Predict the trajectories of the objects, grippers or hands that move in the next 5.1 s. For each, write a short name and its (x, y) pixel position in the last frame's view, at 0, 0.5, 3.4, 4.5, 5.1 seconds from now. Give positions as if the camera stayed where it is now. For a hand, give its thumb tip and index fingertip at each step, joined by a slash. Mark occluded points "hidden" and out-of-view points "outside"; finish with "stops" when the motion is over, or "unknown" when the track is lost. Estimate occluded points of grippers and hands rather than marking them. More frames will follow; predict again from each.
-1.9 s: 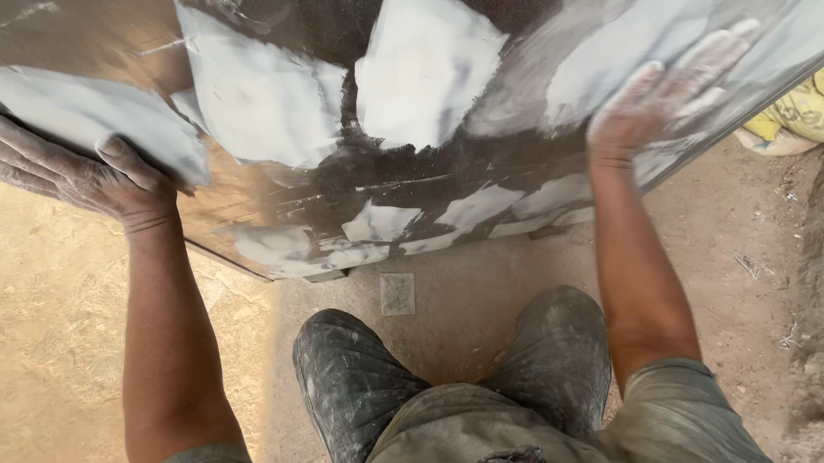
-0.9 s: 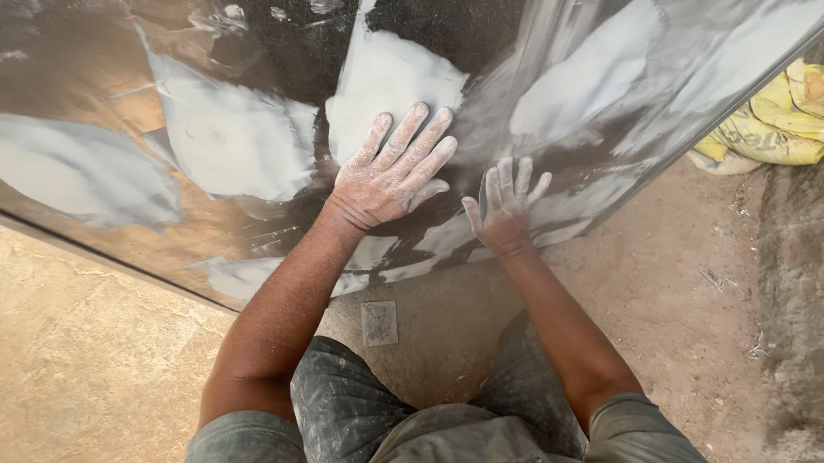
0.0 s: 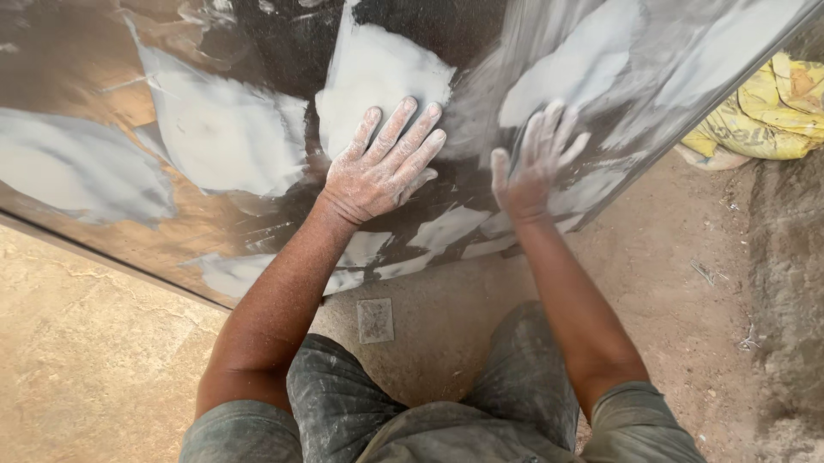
dark folded sandpaper piece: (527, 143) (600, 72) (430, 238) (370, 78) (20, 114)
left hand: (433, 166)/(438, 122) (431, 158)/(438, 121) (427, 202)/(399, 183) (417, 108)/(407, 49) (113, 36)/outside
right hand: (513, 129)/(555, 90) (562, 90)/(606, 51) (441, 230)/(422, 228) (507, 71)/(502, 43) (467, 76)/(454, 18)

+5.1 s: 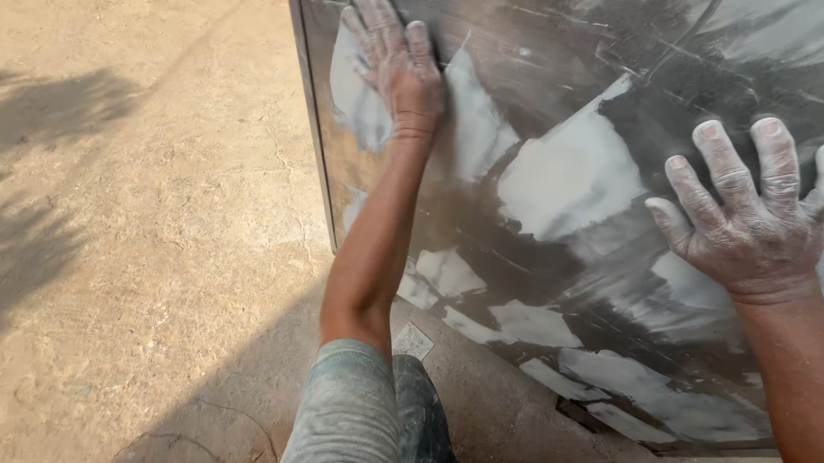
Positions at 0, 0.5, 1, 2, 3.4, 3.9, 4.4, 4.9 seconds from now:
dark folded sandpaper piece: (415, 46) (405, 78) (399, 99) hidden (439, 151) (435, 113) (502, 103) (541, 181)
left hand: (486, 40)/outside (449, 33)/(425, 20) (393, 67)/(371, 51) (370, 12)/outside (444, 156)/(419, 123) (478, 111)/(465, 82) (503, 119)/(494, 74) (500, 149)/(494, 106)

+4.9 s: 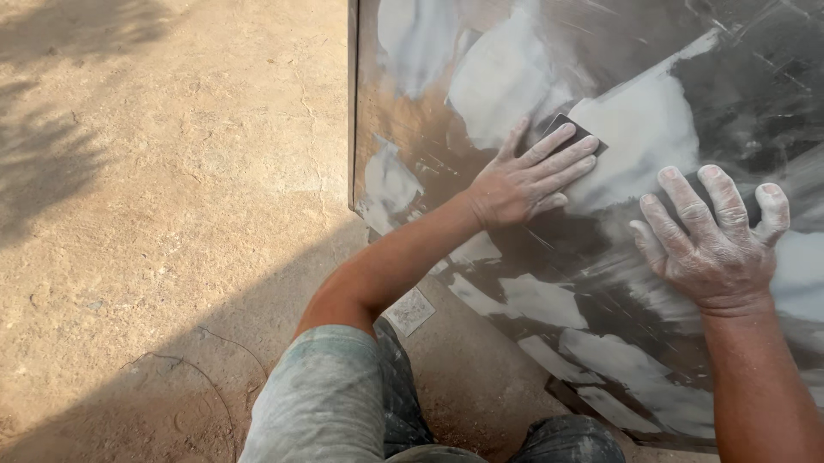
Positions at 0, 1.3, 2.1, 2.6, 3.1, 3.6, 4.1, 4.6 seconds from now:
dark folded sandpaper piece: (570, 145) (471, 122) (591, 119) (608, 225) (632, 155) (571, 122) (559, 120) (792, 147)
left hand: (534, 106)/(534, 59) (508, 167)/(498, 133) (612, 178)/(601, 134) (650, 259)/(699, 208) (603, 220)/(650, 190) (597, 179)/(590, 130) (620, 210)/(628, 163) (711, 174)/(737, 119)
right hand: (638, 217)/(651, 197) (651, 217)/(659, 193) (686, 266)/(721, 219) (689, 288)/(723, 248) (672, 283)/(703, 244) (662, 282)/(693, 244) (660, 283)/(689, 247) (663, 271)/(691, 241)

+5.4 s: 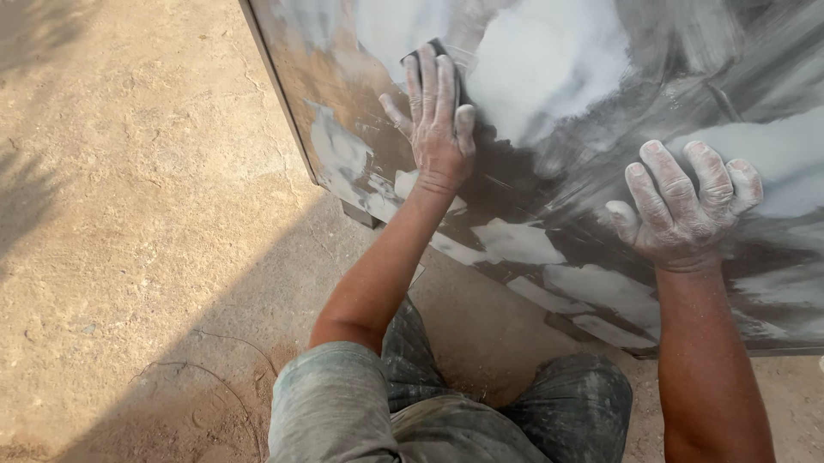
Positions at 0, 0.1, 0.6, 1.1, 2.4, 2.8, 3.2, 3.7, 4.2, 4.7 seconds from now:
dark folded sandpaper piece: (433, 73) (526, 143) (439, 124) (526, 216) (340, 107) (389, 101) (372, 116) (357, 128) (356, 123) (355, 118)
left hand: (504, 115)/(481, 64) (523, 165)/(519, 121) (510, 167)/(497, 127) (535, 215)/(510, 179) (393, 133)/(374, 100) (404, 129)/(376, 86) (362, 125)/(335, 112) (363, 141)/(342, 130) (334, 131)/(321, 124) (350, 127)/(326, 116)
right hand: (604, 205)/(629, 172) (603, 198)/(629, 165) (605, 203)/(631, 164) (600, 216)/(607, 185) (555, 208)/(566, 181) unknown

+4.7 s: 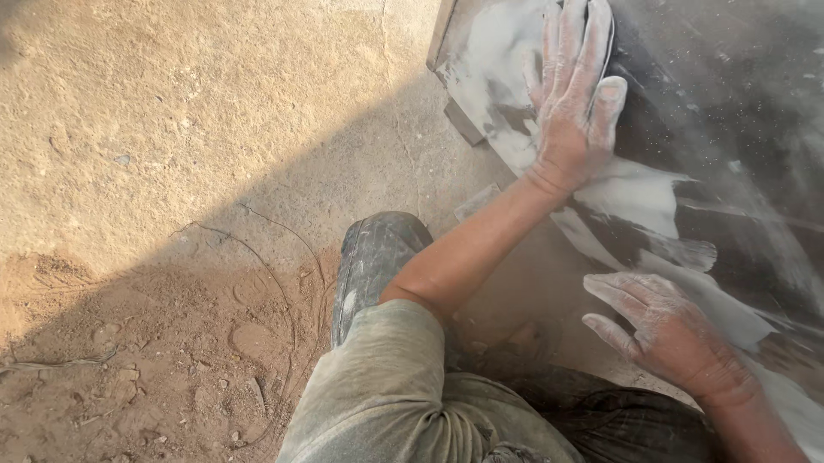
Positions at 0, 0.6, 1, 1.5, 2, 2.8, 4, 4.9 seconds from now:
dark folded sandpaper piece: (590, 39) (604, 95) (598, 113) (570, 136) (546, 155) (516, 137) (454, 76) (621, 183)
left hand: (573, 54)/(536, 10) (546, 117)/(515, 86) (585, 134)/(560, 93) (486, 87)/(477, 95) (528, 119)/(493, 117) (519, 125)/(483, 119) (455, 71)/(466, 85) (619, 172)/(573, 130)
right hand: (589, 323)/(590, 282) (595, 301)/(599, 257) (693, 274)/(716, 253) (733, 270)/(744, 253) (713, 263)/(719, 242) (714, 271)/(724, 254) (711, 268)/(726, 247) (702, 251)/(712, 228)

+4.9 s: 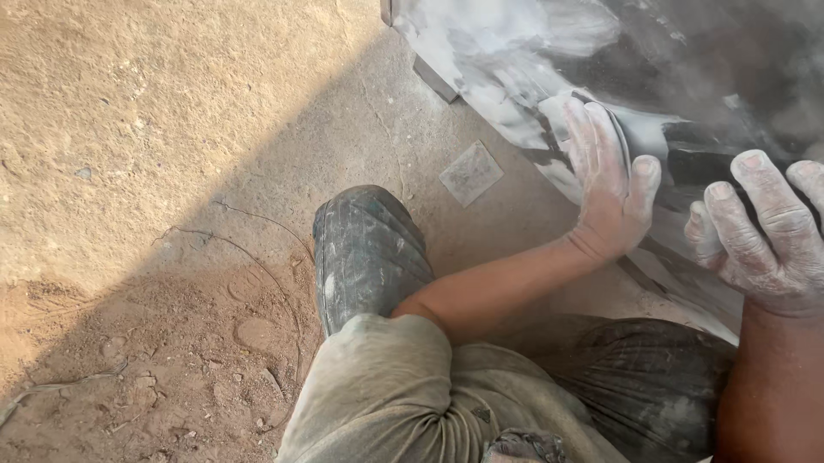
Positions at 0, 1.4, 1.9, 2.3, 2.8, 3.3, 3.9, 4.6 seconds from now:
dark folded sandpaper piece: (605, 135) (554, 151) (559, 152) (563, 152) (568, 153) (527, 120) (538, 77) (622, 170)
left hand: (601, 123)/(547, 79) (562, 145)/(528, 141) (537, 141)/(538, 138) (528, 132)/(527, 145) (516, 120)/(531, 135) (527, 120)/(512, 121) (591, 112)/(545, 63) (649, 199)/(625, 142)
right hand: (699, 204)/(709, 179) (724, 294)/(772, 264) (720, 259)/(761, 233) (717, 250)/(747, 224) (718, 251)/(758, 227) (720, 260)/(761, 234) (691, 234)/(730, 203) (668, 259)/(704, 233)

